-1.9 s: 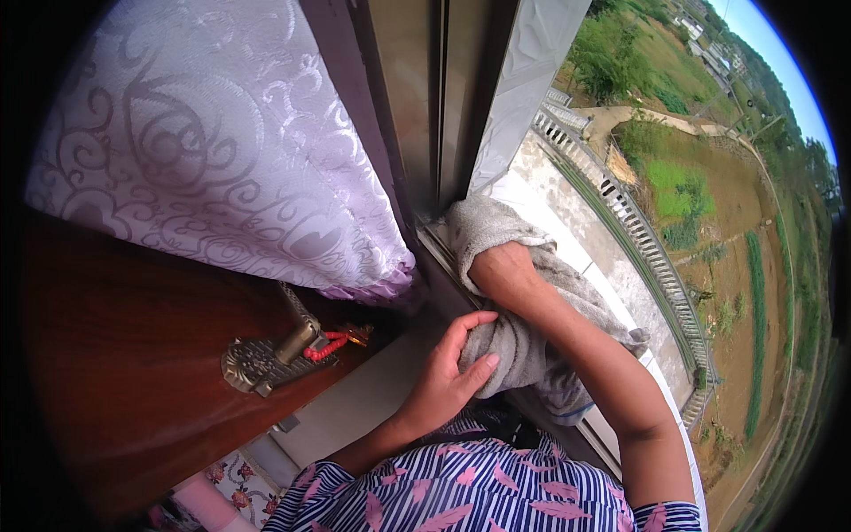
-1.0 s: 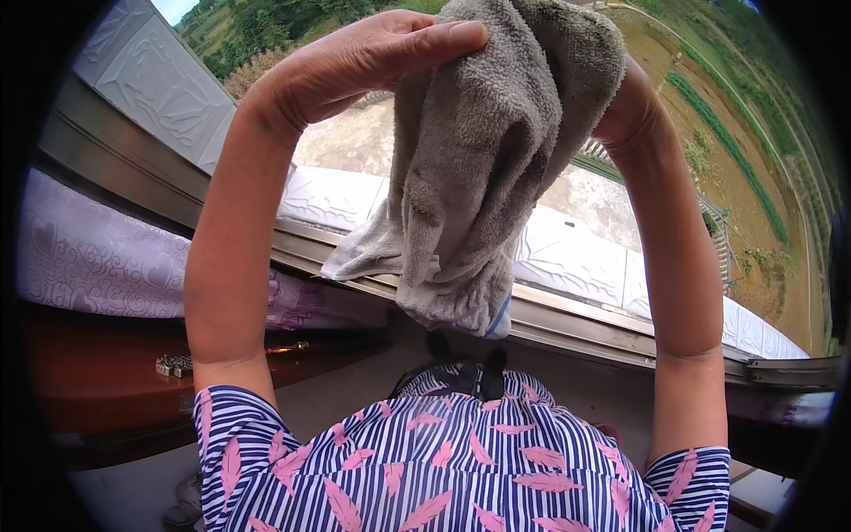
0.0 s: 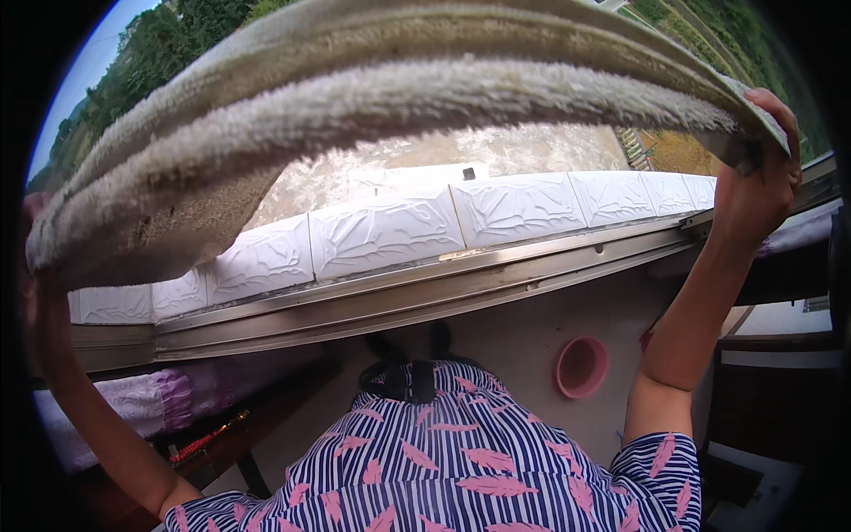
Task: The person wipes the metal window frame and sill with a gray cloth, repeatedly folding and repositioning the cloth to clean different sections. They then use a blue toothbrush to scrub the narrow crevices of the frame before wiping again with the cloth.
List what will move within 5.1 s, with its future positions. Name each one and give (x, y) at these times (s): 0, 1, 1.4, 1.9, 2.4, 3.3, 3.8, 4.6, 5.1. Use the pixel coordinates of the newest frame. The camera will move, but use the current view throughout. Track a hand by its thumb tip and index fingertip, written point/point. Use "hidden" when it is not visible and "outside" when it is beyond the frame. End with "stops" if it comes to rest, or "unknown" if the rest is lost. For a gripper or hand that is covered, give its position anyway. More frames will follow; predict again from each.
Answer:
gray terry cloth: (386, 86) (419, 258) (402, 254) (376, 259) (381, 260) (367, 268) (400, 254) (405, 255) (443, 253)
left hand: (37, 264)/(49, 220) (269, 342)/(273, 323) (456, 337)/(466, 289) (367, 344)/(347, 318) (406, 376)/(390, 310) (310, 377)/(283, 333) (462, 364)/(457, 296) (338, 367)/(319, 320) (458, 357)/(451, 296)
right hand: (762, 123)/(749, 91) (640, 250)/(623, 237) (517, 291)/(518, 270) (390, 347)/(381, 318) (416, 344)/(413, 300) (314, 370)/(305, 326) (500, 309)/(505, 281) (364, 370)/(369, 315) (502, 306)/(515, 280)

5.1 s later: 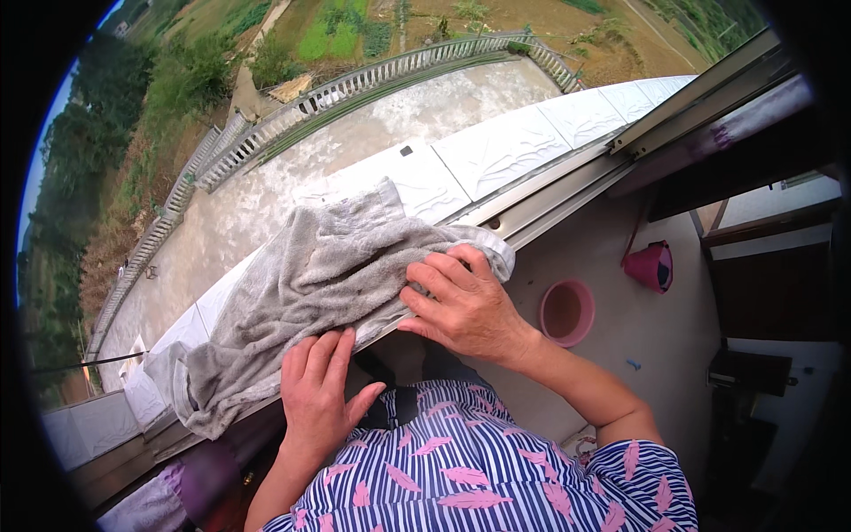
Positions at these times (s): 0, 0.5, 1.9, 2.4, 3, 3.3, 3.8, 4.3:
gray terry cloth: (326, 293) (367, 266) (335, 294) (327, 299) (304, 311) (261, 336) (308, 300) (357, 269)
left hand: (383, 389)/(350, 333) (467, 314)/(451, 269) (447, 321)/(443, 295) (450, 328)/(435, 293) (313, 407)/(291, 382) (238, 438)/(222, 422) (373, 293)/(366, 284) (301, 265)/(316, 283)
right hand: (409, 326)/(411, 295) (490, 263)/(500, 238) (518, 279)/(507, 264) (505, 288)/(500, 270) (343, 385)/(348, 371) (267, 428)/(265, 415) (475, 261)/(467, 239) (489, 183)/(491, 199)

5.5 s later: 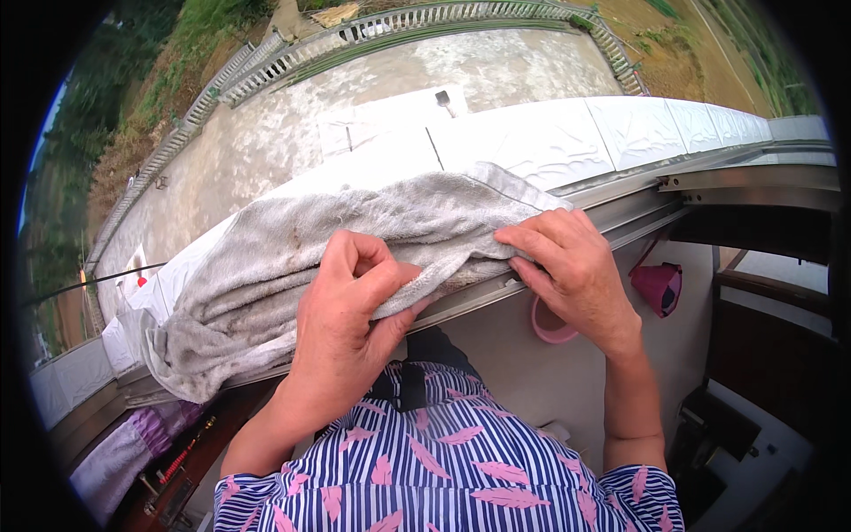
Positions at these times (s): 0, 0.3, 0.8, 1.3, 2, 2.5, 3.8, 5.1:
gray terry cloth: (339, 253) (339, 254) (366, 260) (346, 271) (200, 328) (150, 361) (304, 276) (292, 280)
left hand: (413, 300)/(409, 275) (430, 304)/(432, 277) (522, 314)/(515, 289) (424, 365)/(402, 331) (194, 400)/(179, 387) (178, 379)/(169, 369) (238, 325)/(247, 321) (338, 336)/(324, 322)
right hand: (535, 255)/(526, 243) (580, 250)/(569, 242) (601, 251)/(581, 234) (482, 349)/(466, 298) (210, 414)/(207, 393) (176, 366)/(188, 349) (490, 296)/(488, 262) (481, 288)/(482, 281)

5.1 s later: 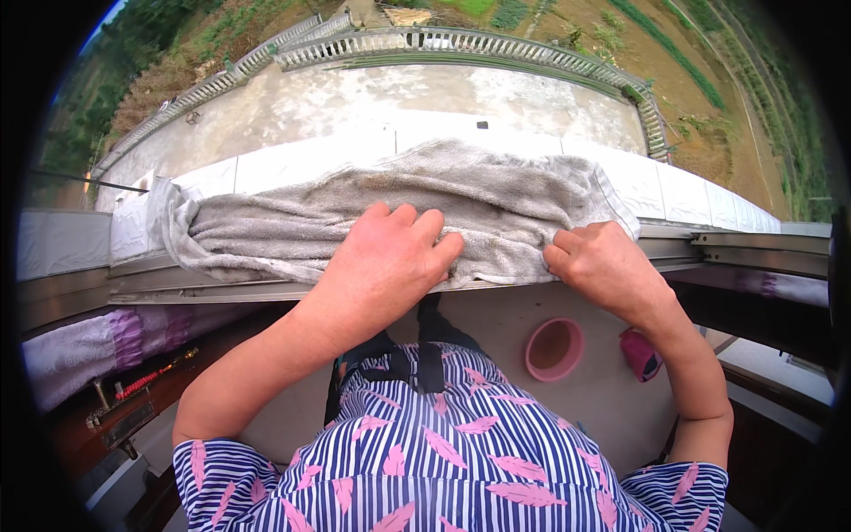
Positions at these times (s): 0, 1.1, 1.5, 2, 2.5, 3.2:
gray terry cloth: (406, 210) (380, 249) (395, 218) (372, 225) (357, 232) (239, 235)
left hand: (430, 276)/(432, 255) (276, 339)/(258, 316) (426, 316)/(424, 276) (438, 324)/(436, 283) (400, 323)/(393, 287) (238, 308)/(217, 290)
right hand: (564, 268)/(567, 262) (363, 332)/(363, 303) (517, 306)/(521, 279) (527, 325)/(529, 287) (488, 348)/(480, 284) (265, 356)/(274, 289)

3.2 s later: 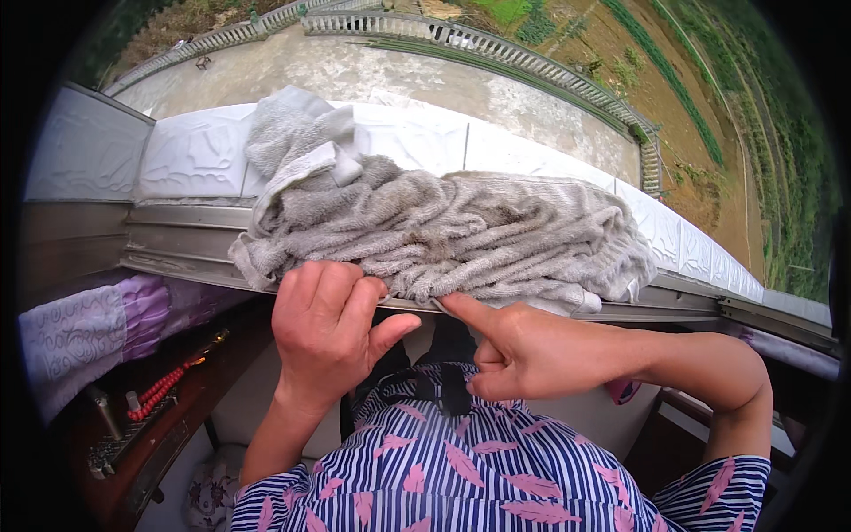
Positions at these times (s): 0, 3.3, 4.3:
gray terry cloth: (432, 223) (393, 195) (371, 185)
left hand: (425, 322)/(375, 290) (244, 259)/(254, 234) (342, 274)/(334, 255)
right hand: (478, 385)/(452, 298) (619, 263)/(615, 252) (416, 286)/(421, 269)

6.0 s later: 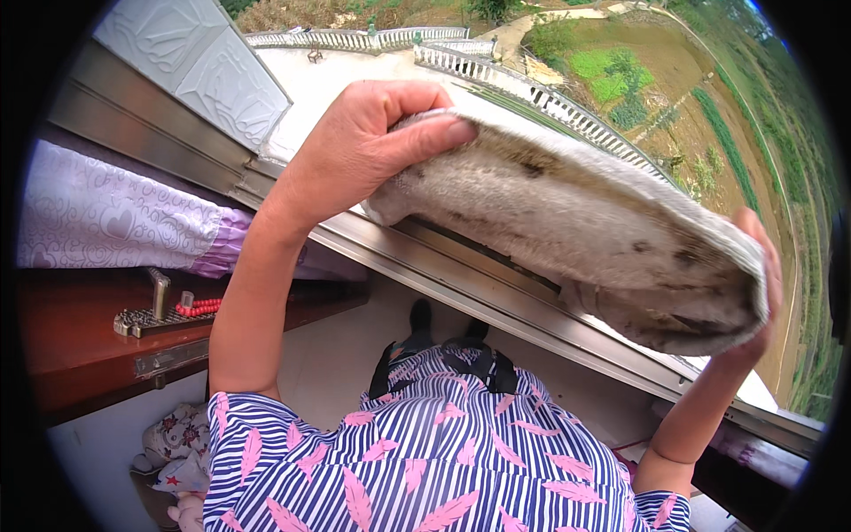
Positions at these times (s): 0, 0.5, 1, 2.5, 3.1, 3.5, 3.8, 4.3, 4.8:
gray terry cloth: (572, 226) (606, 162) (625, 133) (374, 168) (413, 207) (457, 227) (444, 219) (553, 197) (502, 238)
left hand: (467, 140)/(452, 147) (435, 23)/(444, 24) unknown
right hand: (752, 238)/(727, 232) (785, 198)/(765, 174) unknown

